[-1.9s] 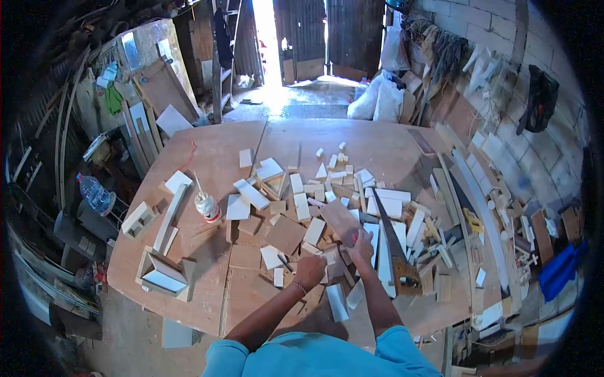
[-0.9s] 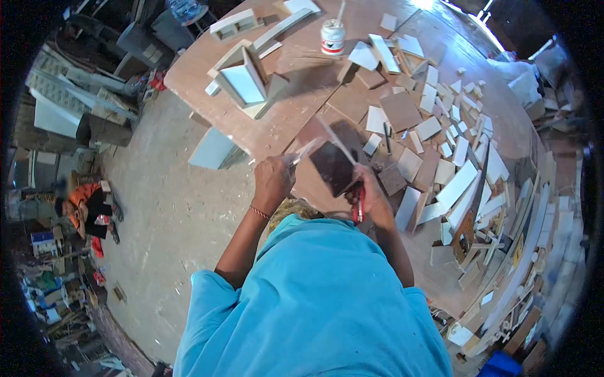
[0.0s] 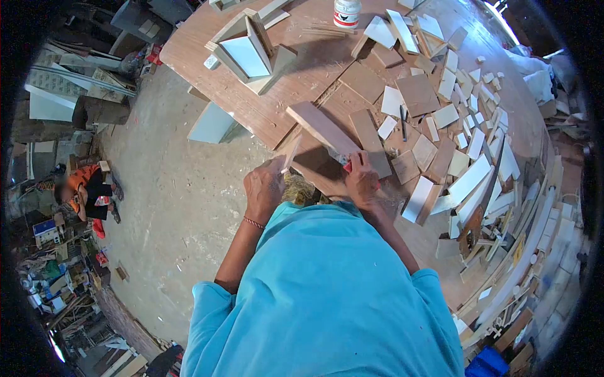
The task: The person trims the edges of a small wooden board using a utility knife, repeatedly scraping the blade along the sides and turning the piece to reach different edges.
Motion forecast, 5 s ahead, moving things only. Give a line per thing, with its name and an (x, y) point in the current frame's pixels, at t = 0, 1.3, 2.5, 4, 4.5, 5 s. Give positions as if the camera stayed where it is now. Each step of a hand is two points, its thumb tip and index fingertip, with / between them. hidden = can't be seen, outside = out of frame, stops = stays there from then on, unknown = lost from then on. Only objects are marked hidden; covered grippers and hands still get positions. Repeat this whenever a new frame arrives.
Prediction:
small square wooden board: (291, 155) (314, 161) (313, 155) stops
left hand: (279, 173)/(282, 158) (319, 169)/(322, 163) stops
right hand: (348, 165)/(351, 157) (344, 174)/(349, 174) (341, 171)/(347, 172) (344, 178)/(348, 176) (344, 171)/(349, 172) (340, 167)/(346, 170)

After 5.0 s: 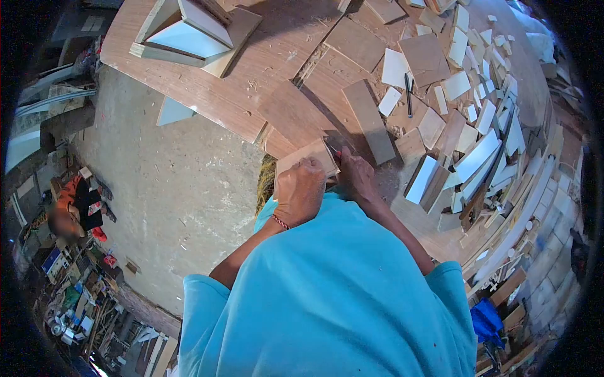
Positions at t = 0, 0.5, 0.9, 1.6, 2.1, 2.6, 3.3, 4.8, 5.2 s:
small square wooden board: (307, 161) (310, 163) (309, 161) (309, 171) (309, 153) (312, 178) (312, 171) stops
red utility knife: (338, 155) (337, 152) (339, 158) (338, 157) (334, 150) (348, 171) (346, 170) (340, 163) (341, 164)
left hand: (311, 174)/(312, 169) (313, 176)/(313, 173) (311, 175)/(311, 173) (317, 179)/(317, 173) (302, 160)/(296, 159) (317, 192)/(317, 185) (317, 184)/(315, 181) stops
right hand: (337, 158)/(344, 160) (333, 156)/(341, 157) (340, 163)/(347, 163) (338, 160)/(345, 164) (335, 155)/(339, 157) (345, 174)/(352, 174) (343, 172)/(351, 170) (341, 164)/(346, 164) (341, 169)/(346, 166)

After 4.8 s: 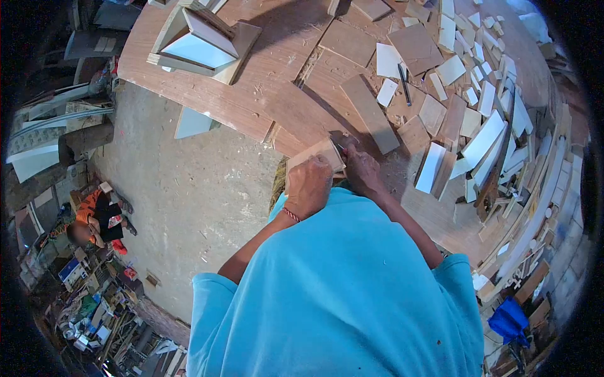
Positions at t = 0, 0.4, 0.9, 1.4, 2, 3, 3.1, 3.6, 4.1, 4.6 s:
small square wooden board: (315, 158) (315, 157) (314, 155) (317, 144) (320, 144) stops
left hand: (320, 170)/(319, 167) (320, 169)/(319, 167) (317, 168)/(315, 165) (310, 153)/(308, 155) (310, 154)/(309, 155) (313, 154)/(313, 154) (311, 152)/(312, 153) (318, 154)/(313, 154) stops
right hand: (345, 155)/(350, 155) (345, 159)/(350, 157) (342, 156)/(346, 154) (342, 159)/(349, 159) (340, 157)/(347, 158) (342, 154)/(347, 153) (341, 152)/(344, 150) (342, 154)/(348, 155) (341, 147)/(344, 144) (342, 152)/(345, 149)

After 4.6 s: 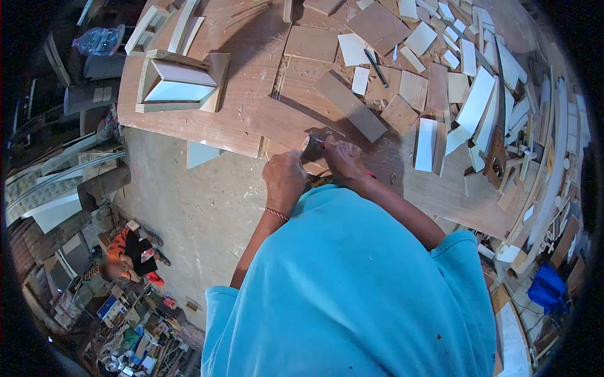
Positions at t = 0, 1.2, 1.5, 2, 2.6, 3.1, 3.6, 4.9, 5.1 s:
small square wooden board: (302, 149) (282, 167) (288, 174) (289, 174) (287, 169) (288, 164) (286, 162) (294, 156) (294, 156)
red utility knife: (324, 144) (326, 133) (335, 138) (329, 158) (324, 154) (319, 149) (321, 151) (317, 148) (318, 146)
left hand: (299, 161)/(296, 162) (291, 183)/(286, 163) (299, 188)/(295, 169) (298, 178)/(295, 171) (295, 174)/(293, 170) (296, 174)/(294, 169) (293, 168)/(294, 168) stops
right hand: (328, 150)/(331, 146) (326, 126)/(326, 129) (328, 144)/(339, 140) (326, 159)/(335, 160) (317, 151)/(331, 155) (314, 148)/(327, 152) (316, 147)/(330, 151) (313, 150)/(328, 153) (320, 149)/(329, 152)

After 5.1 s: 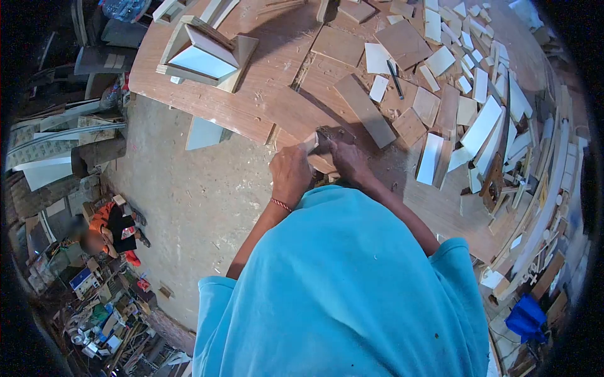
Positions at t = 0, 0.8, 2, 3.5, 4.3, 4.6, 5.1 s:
small square wooden board: (308, 145) (302, 155) (293, 151) (289, 139) stops
left hand: (301, 158)/(305, 149) (305, 167)/(309, 157) (302, 173)/(306, 152) (287, 145)/(279, 134) (289, 145)/(282, 134) stops
right hand: (331, 145)/(338, 150) (326, 145)/(339, 149) (349, 112)/(327, 122) (325, 150)/(330, 145) (326, 150)/(330, 141) (325, 150)/(329, 143) (329, 156)/(328, 142)

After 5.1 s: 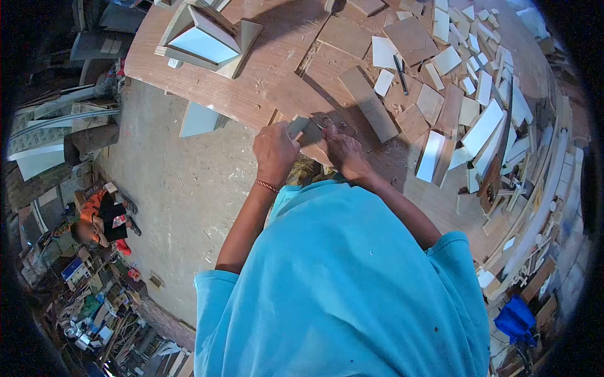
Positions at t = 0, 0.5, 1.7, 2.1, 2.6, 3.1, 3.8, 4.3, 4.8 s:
small square wooden board: (295, 128) (296, 129) (295, 130) (295, 128) (296, 131) (300, 144) (284, 149) stops
red utility knife: (325, 132) (325, 133) (327, 135) (329, 136) (328, 135) (328, 133) (356, 110) (336, 130) (331, 127)
left hand: (292, 138)/(287, 125) (291, 140)/(288, 128) (290, 139)/(288, 129) (287, 135)/(284, 127) (292, 141)/(289, 133) (291, 166)/(292, 153) (291, 167)/(290, 147) (299, 172)/(299, 152) (308, 183)/(304, 156)
right hand: (330, 148)/(329, 134) (325, 140)/(332, 137) (328, 137)/(330, 134) (330, 136)/(334, 139) (330, 140)/(333, 139) (331, 138)/(332, 134) (347, 117)/(358, 110) (324, 123)/(323, 124) (313, 135)/(324, 124)

